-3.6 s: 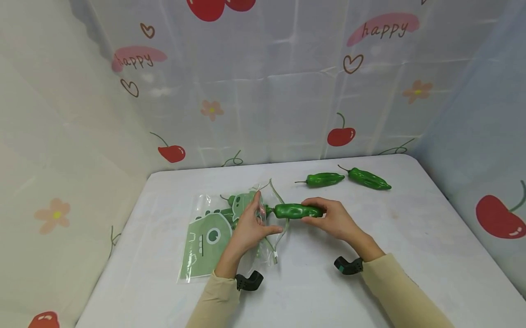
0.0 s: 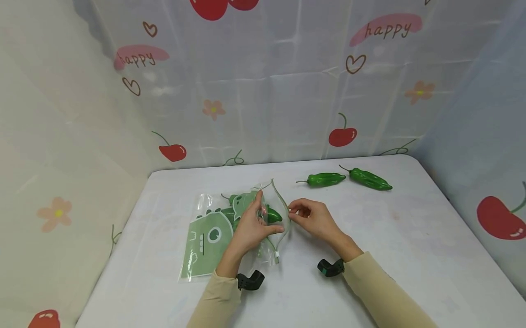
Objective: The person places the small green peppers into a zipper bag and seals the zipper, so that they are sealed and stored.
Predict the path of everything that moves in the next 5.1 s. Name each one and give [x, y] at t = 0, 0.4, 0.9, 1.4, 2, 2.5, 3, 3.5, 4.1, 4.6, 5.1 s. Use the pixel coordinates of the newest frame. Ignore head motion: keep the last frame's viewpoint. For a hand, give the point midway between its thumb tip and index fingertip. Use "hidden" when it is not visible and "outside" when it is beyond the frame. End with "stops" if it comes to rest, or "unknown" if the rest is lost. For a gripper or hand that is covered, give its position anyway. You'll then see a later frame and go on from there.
right hand: [291, 213] [301, 213] [318, 208] [341, 200] [362, 191] [372, 182] [375, 178] [373, 180] [373, 182] [373, 179] [376, 175]

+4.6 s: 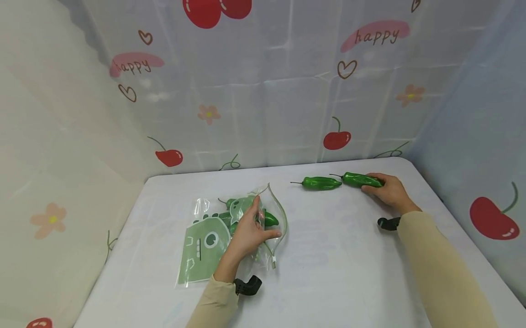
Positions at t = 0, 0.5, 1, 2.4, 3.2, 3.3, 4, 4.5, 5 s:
green pepper: [362, 180] [365, 179] [365, 181] [351, 199] [336, 206] [334, 207] [314, 211] [308, 213] [302, 213]
right hand: [367, 181] [370, 177] [371, 180] [356, 197] [341, 205] [338, 206] [320, 210] [312, 211] [307, 212]

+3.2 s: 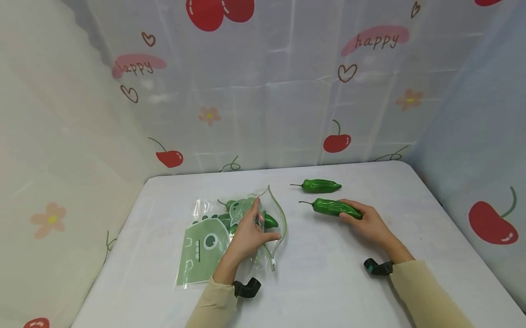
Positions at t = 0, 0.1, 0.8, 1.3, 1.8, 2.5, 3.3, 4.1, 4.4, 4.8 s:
green pepper: [336, 209] [333, 209] [314, 213] [308, 215] [302, 215] [294, 217] [284, 217] [278, 211] [274, 209] [272, 208]
right hand: [341, 208] [337, 208] [319, 212] [312, 213] [306, 214] [297, 216] [288, 215] [286, 207] stops

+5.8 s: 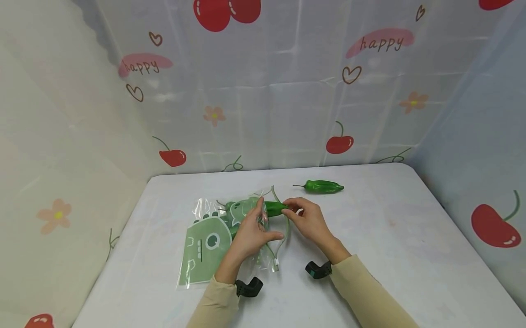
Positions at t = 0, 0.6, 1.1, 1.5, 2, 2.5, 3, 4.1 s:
green pepper: [267, 209] [259, 209] [256, 209] [251, 208] [248, 209] stops
right hand: [285, 207] [281, 208] [279, 210] [276, 210] [272, 213] [281, 208] [298, 208] [333, 186]

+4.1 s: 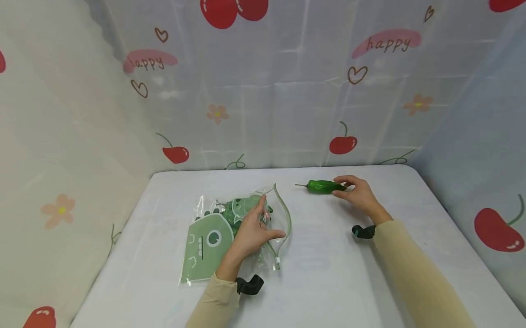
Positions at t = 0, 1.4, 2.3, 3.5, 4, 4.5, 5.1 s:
green pepper: [325, 187] [325, 188] [326, 192] [327, 201] [320, 207] [316, 211] [309, 211]
right hand: [336, 187] [331, 189] [331, 194] [334, 204] [328, 210] [324, 214] [317, 214]

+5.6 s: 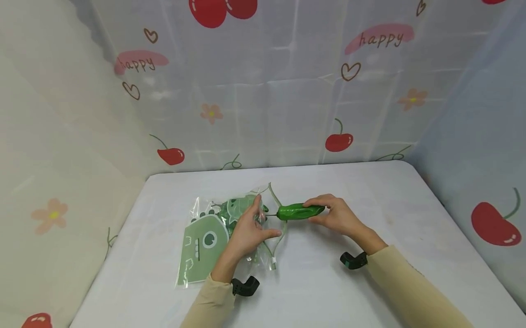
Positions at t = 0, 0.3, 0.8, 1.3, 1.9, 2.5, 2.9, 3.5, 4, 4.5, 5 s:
green pepper: [300, 211] [294, 214] [285, 214] [282, 215] [277, 215] [272, 213] [268, 213] [262, 213] [255, 215] [250, 216] [250, 216]
right hand: [308, 214] [303, 216] [293, 216] [290, 217] [288, 214] [286, 213] [283, 214] [281, 213] [277, 214] stops

